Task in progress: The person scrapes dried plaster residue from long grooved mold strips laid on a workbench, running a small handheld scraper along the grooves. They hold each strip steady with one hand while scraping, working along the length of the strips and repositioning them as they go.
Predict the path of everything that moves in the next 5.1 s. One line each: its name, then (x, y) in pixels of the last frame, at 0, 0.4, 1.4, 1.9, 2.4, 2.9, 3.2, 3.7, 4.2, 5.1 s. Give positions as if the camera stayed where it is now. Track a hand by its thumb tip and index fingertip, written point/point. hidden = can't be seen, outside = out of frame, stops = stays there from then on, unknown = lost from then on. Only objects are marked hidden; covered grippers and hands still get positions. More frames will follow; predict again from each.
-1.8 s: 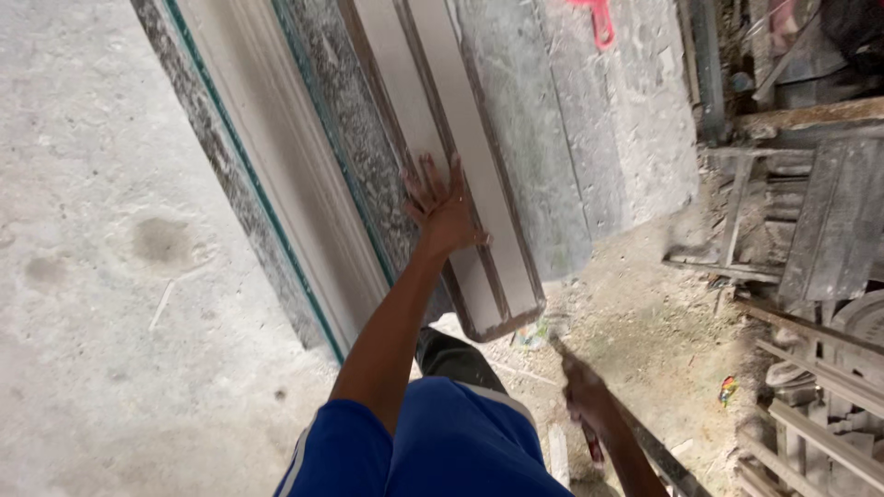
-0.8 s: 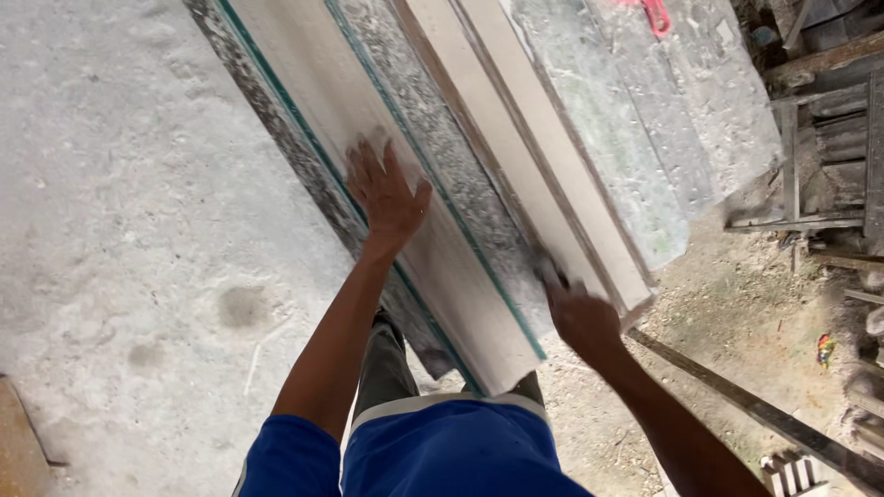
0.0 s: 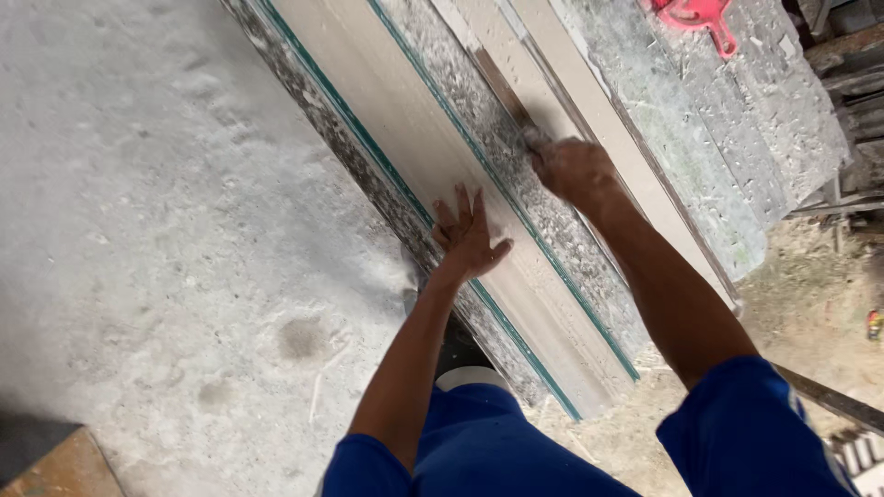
small scraper with red handle: (541, 146) (664, 198) (564, 75) (534, 11) outside (595, 104) (622, 187) (594, 119) outside (654, 228)
left hand: (512, 243)/(477, 186) (486, 127)/(461, 75) (466, 36)/outside (470, 50)/outside (465, 53)/outside (453, 65)/outside (453, 65)/outside (455, 67)/outside (466, 59)/outside (454, 60)/outside
right hand: (540, 164)/(543, 152) (647, 196)/(655, 180) (562, 97)/(563, 83) (519, 17)/(538, 11) outside (599, 105)/(611, 98) (610, 178)/(611, 177) (575, 109)/(570, 112) (533, 2)/outside (644, 229)/(648, 223)

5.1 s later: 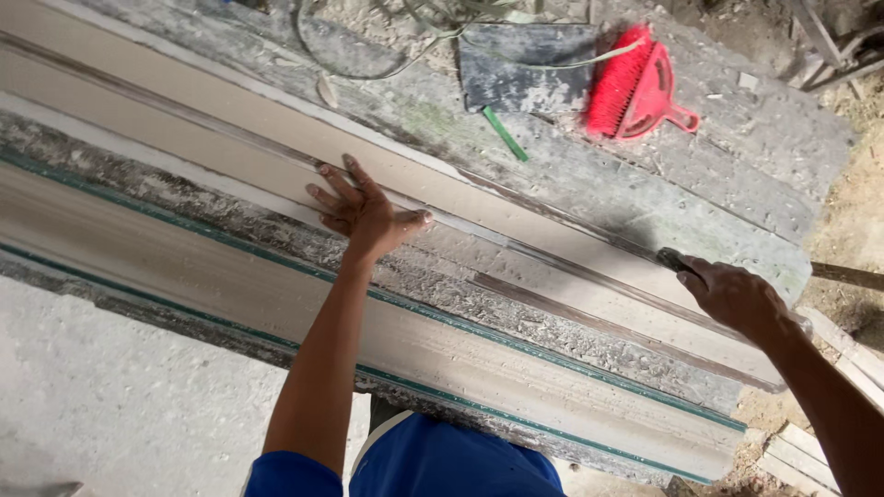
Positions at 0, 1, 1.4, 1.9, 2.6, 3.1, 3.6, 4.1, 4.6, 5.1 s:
small scraper with red handle: (682, 266) (605, 232) (464, 184) (446, 176) (532, 203) (459, 172) (456, 169) (459, 154) (349, 114) (539, 204)
left hand: (426, 215)/(347, 166) (429, 220)/(342, 168) (421, 218)/(355, 165) (335, 180)/(241, 119) (337, 184)/(241, 122) (342, 179)/(241, 115) (349, 175)/(248, 114) (348, 173)/(251, 113) (344, 172)/(247, 110) (339, 177)/(236, 113)
right hand: (674, 277)/(673, 258) (592, 246)/(581, 214) (477, 206)/(468, 182) (465, 194)/(445, 171) (514, 214)/(501, 182) (431, 179)/(431, 148) (436, 178)/(436, 143) (440, 159)/(440, 144) (312, 93)/(331, 105) (540, 214)/(533, 190)

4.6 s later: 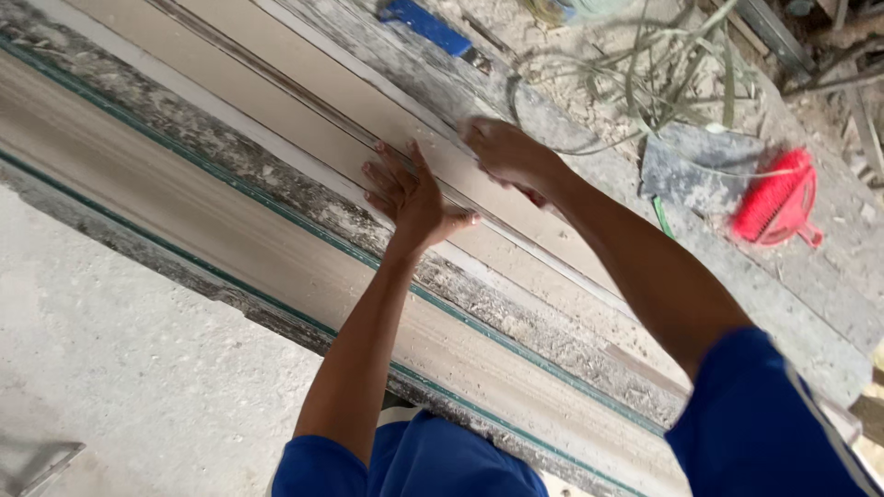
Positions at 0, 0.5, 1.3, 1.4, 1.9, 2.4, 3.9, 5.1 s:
small scraper with red handle: (503, 168) (653, 282) (503, 183) (458, 140) (477, 155) (455, 139) (443, 137) (509, 181)
left hand: (481, 219)/(405, 144) (477, 223)/(395, 145) (478, 222)/(405, 148) (484, 223)/(413, 154) (356, 126)/(256, 56) (361, 139)/(256, 59) (298, 90)/(189, 10) (250, 73)/outside
right hand: (479, 144)/(481, 153) (655, 292)/(647, 267) (505, 197)/(509, 180) (468, 165)/(478, 155) (481, 174)/(475, 139) (455, 151)/(460, 126) (437, 147)/(435, 113) (483, 171)/(490, 170)

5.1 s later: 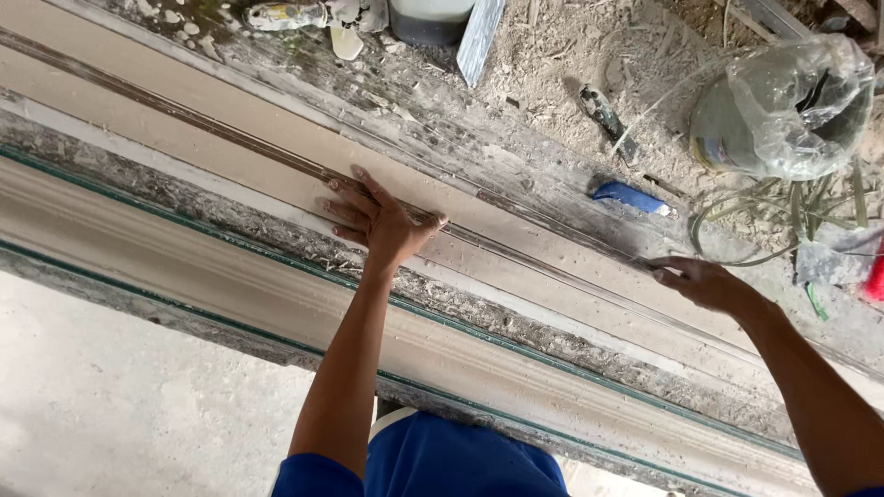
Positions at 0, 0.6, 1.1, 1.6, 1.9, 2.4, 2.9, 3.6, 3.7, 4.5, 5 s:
small scraper with red handle: (662, 269) (634, 263) (686, 247) (637, 163) (645, 270) (534, 218) (433, 173) (518, 213) (540, 224) (370, 126) (510, 177)
left hand: (444, 219)/(354, 175) (436, 220)/(340, 171) (418, 217)/(331, 170) (416, 215)/(327, 170) (416, 217)/(330, 173) (426, 220)/(339, 171) (454, 222)/(375, 182) (300, 156)/(183, 105) (301, 157)/(187, 103) stops
right hand: (641, 266)/(632, 255) (642, 277)/(627, 261) (663, 257)/(687, 233) (630, 181)/(642, 158) (639, 281)/(633, 254) (543, 231)/(540, 214) (462, 202)/(451, 176) (509, 221)/(498, 190) (522, 232)/(513, 202) (352, 127)/(353, 120) (505, 188)/(483, 163)

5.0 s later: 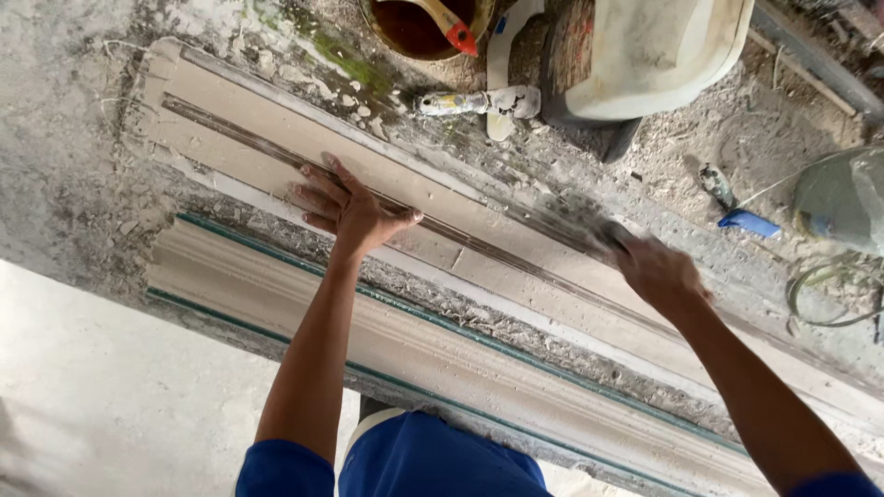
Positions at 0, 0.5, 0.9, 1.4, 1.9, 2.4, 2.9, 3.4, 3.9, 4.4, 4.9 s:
small scraper with red handle: (619, 239) (622, 262) (454, 181) (458, 186) (478, 195) (446, 168) (424, 163) (422, 156) (342, 122) (277, 88) (315, 91)
left hand: (416, 214)/(325, 163) (408, 227)/(328, 163) (417, 217)/(326, 166) (429, 218)/(345, 169) (309, 148)/(214, 112) (315, 165)/(209, 104) (318, 160)/(215, 99) (325, 158)/(227, 102) (326, 157)/(227, 100) (329, 158)/(232, 104) (321, 152)/(220, 98)
right hand: (613, 249)/(590, 223) (606, 262)/(599, 240) (472, 198)/(461, 174) (464, 202)/(463, 178) (472, 213)/(478, 189) (437, 182)/(432, 156) (414, 170)/(409, 141) (404, 163)/(401, 134) (328, 126)/(322, 95) (268, 97)/(255, 61) (285, 91)/(299, 76)

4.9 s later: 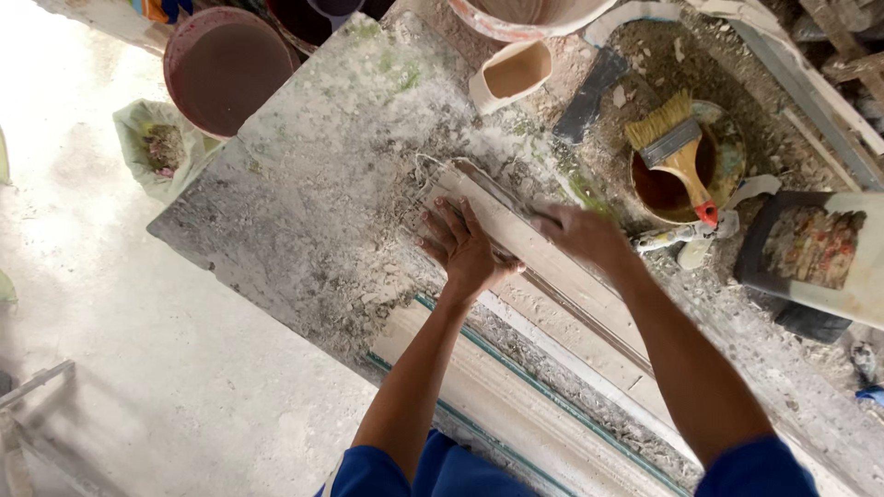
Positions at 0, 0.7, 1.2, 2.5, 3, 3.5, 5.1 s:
small scraper with red handle: (547, 220) (634, 296) (553, 237) (629, 272) (578, 229) (569, 226) outside
left hand: (526, 263)/(454, 200) (511, 271)/(443, 205) (505, 267)/(438, 201) (514, 271)/(446, 207) stops
right hand: (528, 218)/(528, 198) (637, 310)/(636, 295) (541, 232)/(528, 215) (620, 277)/(603, 243) (566, 226)/(560, 199) (559, 218)/(543, 193) outside/(455, 496)

